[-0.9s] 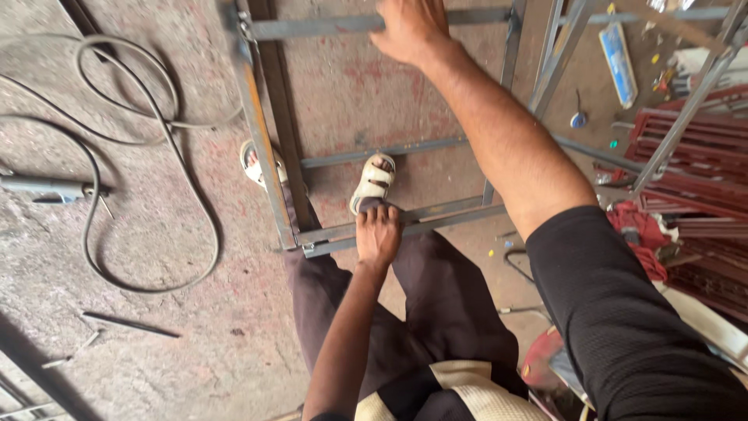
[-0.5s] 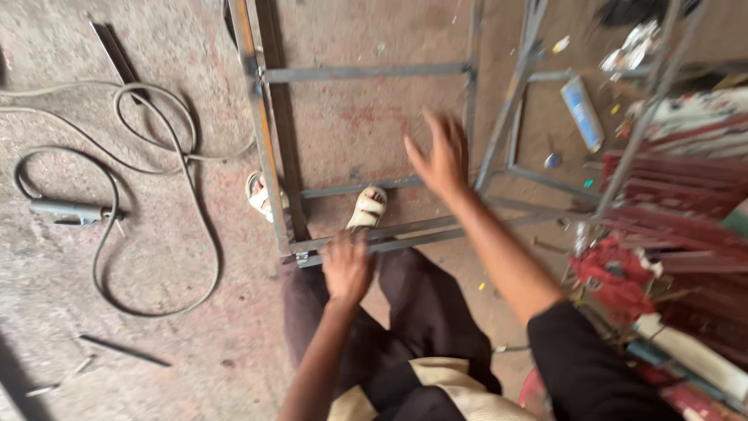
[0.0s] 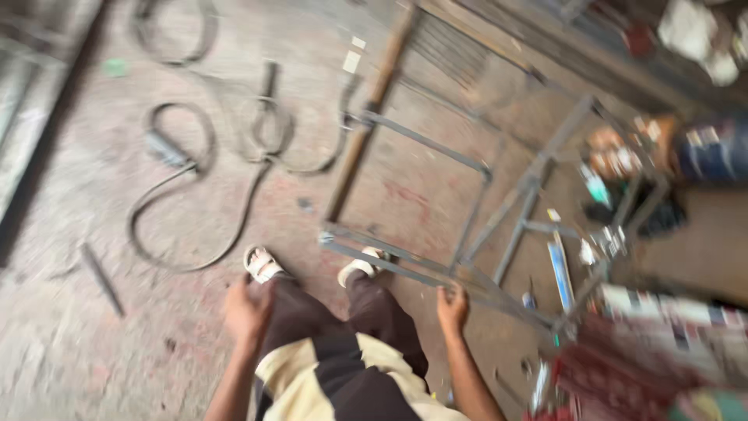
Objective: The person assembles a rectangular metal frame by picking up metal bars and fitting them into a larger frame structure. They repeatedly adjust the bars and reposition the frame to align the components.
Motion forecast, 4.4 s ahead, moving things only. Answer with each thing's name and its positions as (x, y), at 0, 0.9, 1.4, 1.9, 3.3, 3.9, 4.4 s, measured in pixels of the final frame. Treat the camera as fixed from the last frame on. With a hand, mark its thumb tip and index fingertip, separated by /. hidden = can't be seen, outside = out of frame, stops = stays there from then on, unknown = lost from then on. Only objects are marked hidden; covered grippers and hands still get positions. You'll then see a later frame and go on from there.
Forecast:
welded metal frame: (467, 181) (407, 145) (407, 145) (407, 145) (407, 145) (407, 145) (513, 225)
left hand: (273, 280)/(253, 270) outside outside outside (197, 284)/(201, 278) (465, 317)/(465, 305) (504, 334)/(505, 314)
right hand: (441, 281)/(455, 274) (54, 243)/(54, 227) outside outside outside outside (501, 341)/(505, 343)

